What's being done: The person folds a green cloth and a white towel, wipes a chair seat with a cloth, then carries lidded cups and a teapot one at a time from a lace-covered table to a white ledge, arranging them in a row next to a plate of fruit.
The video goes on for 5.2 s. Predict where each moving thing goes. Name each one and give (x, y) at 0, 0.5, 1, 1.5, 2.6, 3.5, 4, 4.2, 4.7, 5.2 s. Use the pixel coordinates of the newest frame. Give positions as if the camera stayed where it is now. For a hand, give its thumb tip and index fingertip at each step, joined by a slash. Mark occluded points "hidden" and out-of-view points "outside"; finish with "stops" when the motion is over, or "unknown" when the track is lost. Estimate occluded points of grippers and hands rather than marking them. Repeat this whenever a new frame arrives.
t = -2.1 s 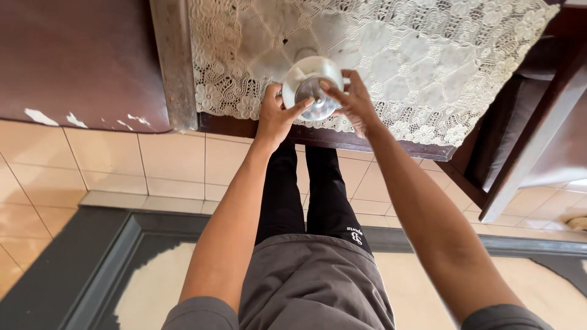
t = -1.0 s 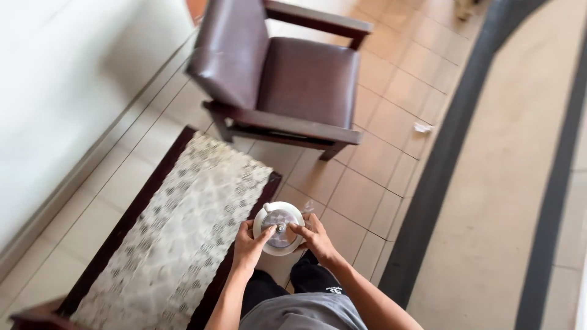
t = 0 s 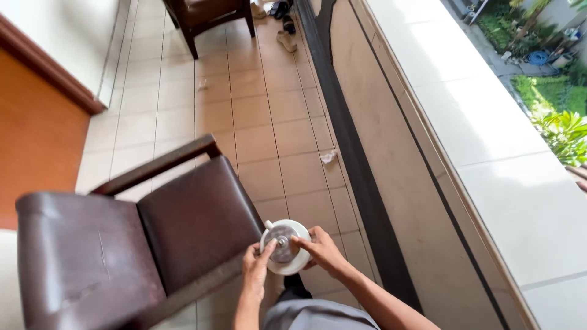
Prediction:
white lidded cup on saucer: (284, 246) (298, 121) (282, 42) outside outside outside outside outside outside outside
left hand: (273, 246)/(269, 245) (288, 119)/(283, 128) (275, 37)/(270, 51) outside outside outside outside outside outside outside
right hand: (294, 237)/(304, 238) (306, 105)/(314, 116) (289, 21)/(294, 36) outside outside outside outside outside outside outside

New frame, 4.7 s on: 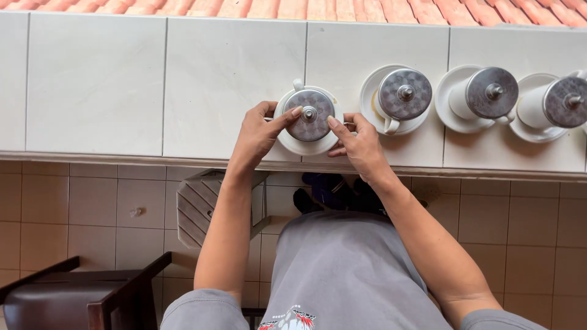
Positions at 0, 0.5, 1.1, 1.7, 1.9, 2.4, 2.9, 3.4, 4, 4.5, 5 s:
white lidded cup on saucer: (308, 119) (308, 106) (310, 91) (311, 89) (311, 89) (310, 91) (310, 91) hidden hidden hidden hidden
left hand: (299, 110)/(289, 110) (299, 94)/(293, 92) (293, 80)/(278, 74) (299, 90)/(281, 87) (297, 91)/(281, 89) (276, 113)/(274, 114) (448, 229)/(444, 227) outside outside outside outside
right hand: (331, 120)/(333, 120) (329, 112)/(331, 115) (345, 121)/(341, 115) (405, 126)/(418, 116) (400, 127)/(414, 118) (400, 147)/(413, 133) (472, 198)/(467, 194) outside outside outside outside

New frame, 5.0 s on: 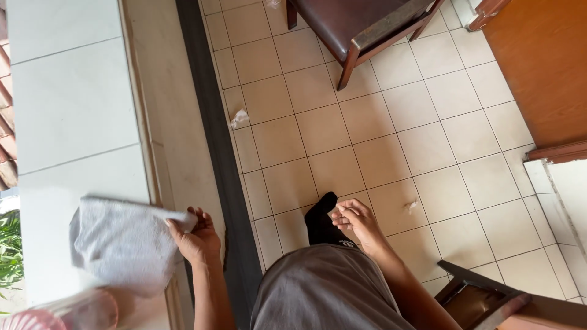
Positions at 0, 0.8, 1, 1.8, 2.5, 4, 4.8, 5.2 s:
small white towel: (127, 243) (370, 107) (387, 87) (358, 65) (365, 84) (393, 139) (417, 315) outside
left hand: (166, 222)/(178, 211) (372, 137)/(356, 137) (355, 112)/(349, 100) (377, 55)/(375, 58) (339, 31)/(328, 43) (429, 120)/(431, 119) outside outside
right hand: (344, 207)/(339, 209) (416, 74)/(396, 67) (418, 79)/(407, 67) (357, 71)/(385, 54) (434, 85)/(422, 90) (419, 132)/(418, 131) outside outside

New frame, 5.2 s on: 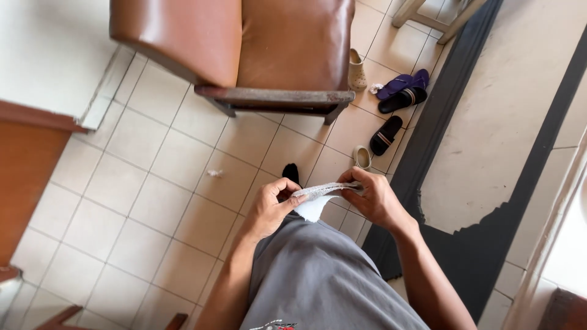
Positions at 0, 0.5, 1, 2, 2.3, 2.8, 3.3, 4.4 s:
small white towel: (318, 198) (351, 91) (446, 13) outside outside outside outside outside
left hand: (306, 197)/(302, 195) (334, 78)/(330, 81) outside/(430, 4) outside outside outside outside outside
right hand: (338, 192)/(340, 181) (373, 98)/(373, 96) (461, 22)/(472, 28) outside outside outside outside outside

